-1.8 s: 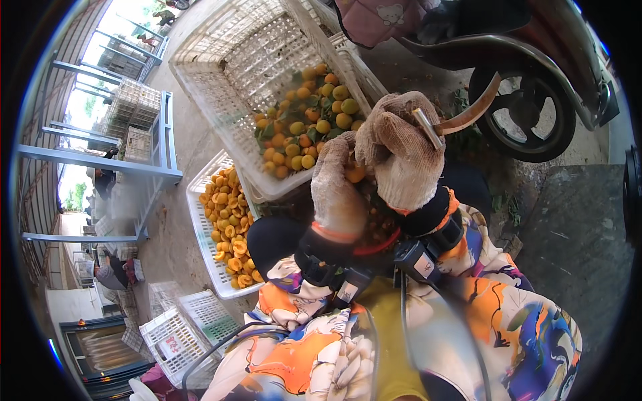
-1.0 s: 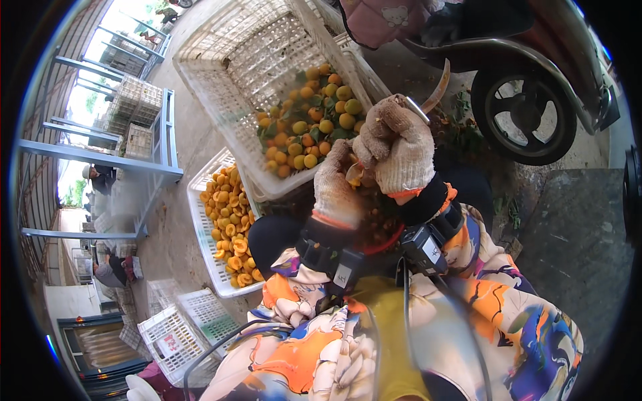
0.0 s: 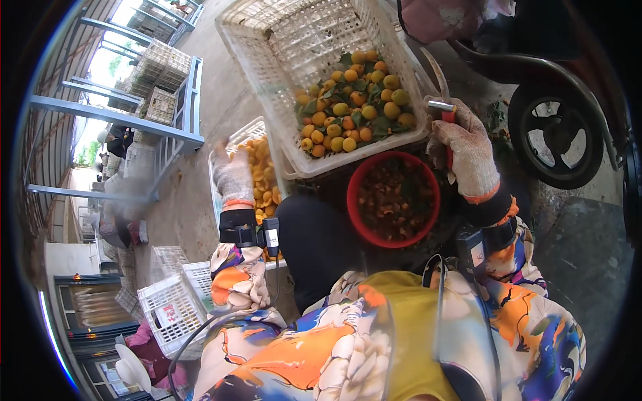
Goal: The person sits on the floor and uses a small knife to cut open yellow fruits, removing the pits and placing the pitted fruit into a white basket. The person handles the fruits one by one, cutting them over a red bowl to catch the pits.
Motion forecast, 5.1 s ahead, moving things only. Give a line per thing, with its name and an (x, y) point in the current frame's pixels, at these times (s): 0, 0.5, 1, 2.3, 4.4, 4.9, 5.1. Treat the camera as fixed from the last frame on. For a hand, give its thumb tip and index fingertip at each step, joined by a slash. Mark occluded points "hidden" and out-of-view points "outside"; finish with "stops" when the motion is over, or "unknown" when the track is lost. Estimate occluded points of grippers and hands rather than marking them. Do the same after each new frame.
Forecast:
curved knife with red handle: (445, 106) (433, 105) (435, 105) (400, 125) (411, 139) (386, 151) (391, 150)
yellow apricot: hidden hidden hidden (382, 140) (365, 128) (381, 142) (386, 139)
left hand: (239, 150)/(228, 138) (339, 127)/(339, 114) (345, 131)/(337, 118) (392, 162)/(361, 112) (362, 127)/(375, 109) (380, 156)/(386, 114) (391, 161)/(392, 116)
right hand: (434, 117)/(425, 101) (425, 117)/(416, 102) (427, 117)/(419, 101) (401, 136)/(386, 132) (405, 159)/(393, 166) (383, 174)/(384, 165) (386, 173)/(388, 166)

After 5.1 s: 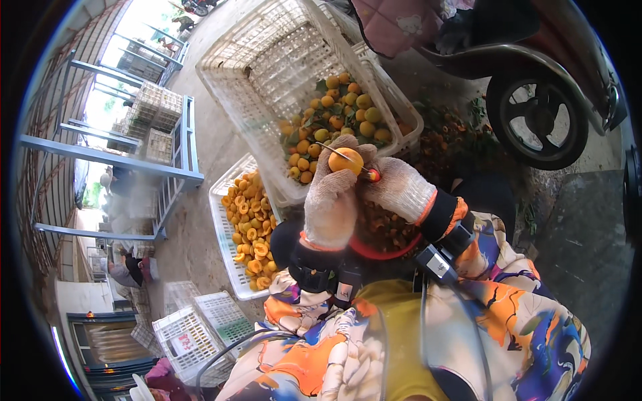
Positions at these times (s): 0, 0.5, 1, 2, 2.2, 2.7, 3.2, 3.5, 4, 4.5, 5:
curved knife with red handle: (361, 168) (361, 173) (355, 175) (358, 177) (358, 178) (362, 161) (376, 167) (369, 156) (416, 117) (440, 126) (442, 116)
yellow apricot: (345, 161) (341, 165) (336, 166) (338, 171) (339, 169) (337, 177) (254, 197) (310, 189) (358, 181) (375, 181) (377, 182)
yellow apricot half: hidden hidden hidden hidden hidden (357, 160) (223, 188) hidden hidden hidden hidden
left hand: (351, 180)/(350, 139) (344, 182)/(350, 143) (344, 180)/(338, 141) (337, 172)/(335, 150) (343, 173)/(338, 152) (337, 183)/(335, 149) (252, 180)/(256, 177) (297, 173)/(308, 163) (341, 165)/(354, 152) (366, 166)/(379, 156) (356, 154)/(375, 149)
right hand: (359, 191)/(361, 184) (357, 186)/(362, 180) (356, 183)/(360, 180) (356, 181)/(360, 174) (357, 185)/(360, 178) (346, 186)/(341, 161) (362, 187)/(353, 167) (368, 156)/(355, 145) (384, 132)/(375, 111) (392, 128)/(390, 110) (405, 110)/(393, 111)

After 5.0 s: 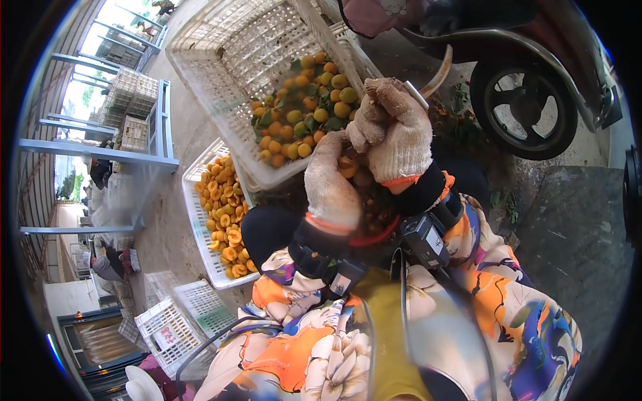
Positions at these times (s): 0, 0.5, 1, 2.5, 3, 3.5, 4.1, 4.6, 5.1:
curved knife with red handle: (419, 96) (327, 162) (372, 90) (339, 119) (327, 142) (331, 135) (332, 154) (326, 160) (327, 169)
yellow apricot: (348, 166) (281, 154) hidden hidden hidden hidden hidden hidden hidden
yellow apricot: hidden hidden hidden (290, 143) (299, 151) (303, 145) (298, 149) (301, 154) (301, 160)
left hand: (325, 137)/(346, 131) (258, 140)/(272, 140) (252, 159)/(250, 148) (283, 160)/(289, 122) (292, 166)/(301, 130) (297, 148)/(302, 122) (299, 162)/(305, 128) (312, 171)/(307, 130) (303, 170)/(310, 134)
right hand: (377, 88)/(364, 90) (328, 178)/(324, 161) (364, 108)/(355, 94) (335, 134)/(328, 135) (322, 156)/(326, 152) (329, 145)/(322, 159) (336, 174)/(336, 165) (325, 177)/(328, 170) (322, 176)/(330, 176)

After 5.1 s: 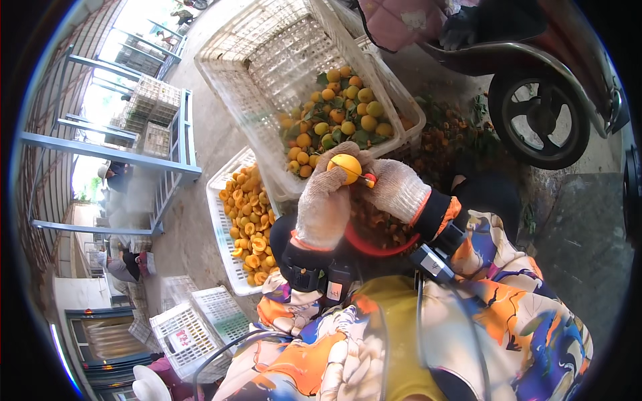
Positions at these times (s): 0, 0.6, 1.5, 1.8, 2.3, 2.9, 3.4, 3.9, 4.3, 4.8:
curved knife with red handle: (364, 177) (370, 176) (366, 179) (364, 175) (410, 119) (443, 141) (450, 109) (360, 166) (373, 181) (426, 111)
yellow apricot: (344, 167) (349, 164) (343, 166) (338, 166) (343, 170) (385, 185) (383, 184) (352, 174) (334, 168) hidden
yellow apricot half: hidden hidden hidden (364, 139) (372, 136) (372, 136) (372, 136) (372, 136) (372, 136) (326, 144)
left hand: (347, 177)/(353, 143) (360, 178)/(350, 144) (349, 173)/(345, 149) (346, 175)/(343, 144) (324, 162)/(344, 150) (363, 151)/(389, 146) (372, 158)/(389, 154) (358, 154)/(364, 154) (330, 151)/(336, 147) (370, 141)/(365, 135)
right hand: (360, 184)/(367, 184) (362, 183)/(366, 181) (359, 182)/(363, 176) (361, 182)/(366, 171) (379, 132)/(374, 122) (392, 137)/(397, 125) (426, 95)/(417, 117) (363, 170)/(359, 158) (386, 188)/(383, 176) (413, 131)/(407, 112)

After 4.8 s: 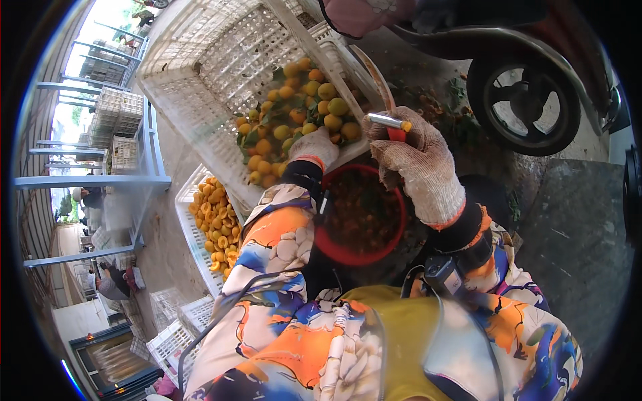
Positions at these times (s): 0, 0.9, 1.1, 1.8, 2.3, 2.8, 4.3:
curved knife with red handle: (392, 121) (418, 111) (406, 114) (398, 118) (343, 153) (327, 175) (337, 187)
yellow apricot half: (281, 160) (207, 186) hidden hidden hidden hidden hidden
yellow apricot: hidden hidden hidden (268, 139) (290, 171) (302, 190) (300, 187)
left hand: (332, 143)/(326, 135) (216, 191)/(211, 182) (261, 164)/(254, 160) (264, 143)/(254, 143) (283, 187)/(284, 148) (304, 215)/(298, 164) (290, 204)/(286, 150)
right hand: (377, 149)/(368, 123) (402, 135)/(390, 114) (393, 139)/(381, 120) (375, 140)/(366, 121) (338, 174)/(328, 165) (328, 192)/(330, 186) (330, 210)/(330, 197)

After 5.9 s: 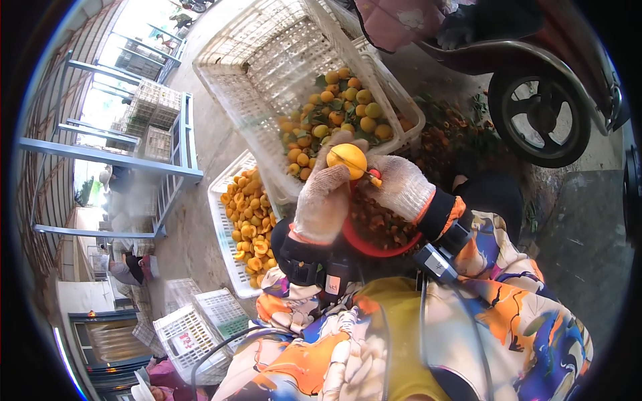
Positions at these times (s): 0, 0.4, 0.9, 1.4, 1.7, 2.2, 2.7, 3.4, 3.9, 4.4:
curved knife with red handle: (369, 173) (370, 176) (368, 177) (371, 180) (370, 167) (373, 171) (385, 137) (425, 126) (413, 116) (434, 115)
yellow apricot: (346, 161) (348, 165) (344, 162) (350, 164) (348, 177) (324, 186) (326, 188) (373, 188) (367, 188) (354, 163)
yellow apricot half: hidden hidden hidden hidden (365, 159) (320, 161) hidden hidden hidden hidden
left hand: (348, 177)/(345, 134) (348, 173)/(344, 137) (348, 168)/(342, 139) (357, 169)/(345, 143) (350, 179)/(352, 145) (308, 171)/(308, 155) (308, 179)/(316, 166) (373, 176)/(367, 158) (354, 153)/(365, 143) (337, 149)/(338, 132)
right hand: (360, 187)/(365, 178) (361, 182)/(365, 176) (363, 180)/(364, 174) (364, 182)/(363, 163) (358, 185)/(351, 156) (361, 196)/(353, 181) (378, 133)/(370, 128) (376, 128)/(380, 124) (386, 120)/(382, 134) (397, 111)/(389, 111)

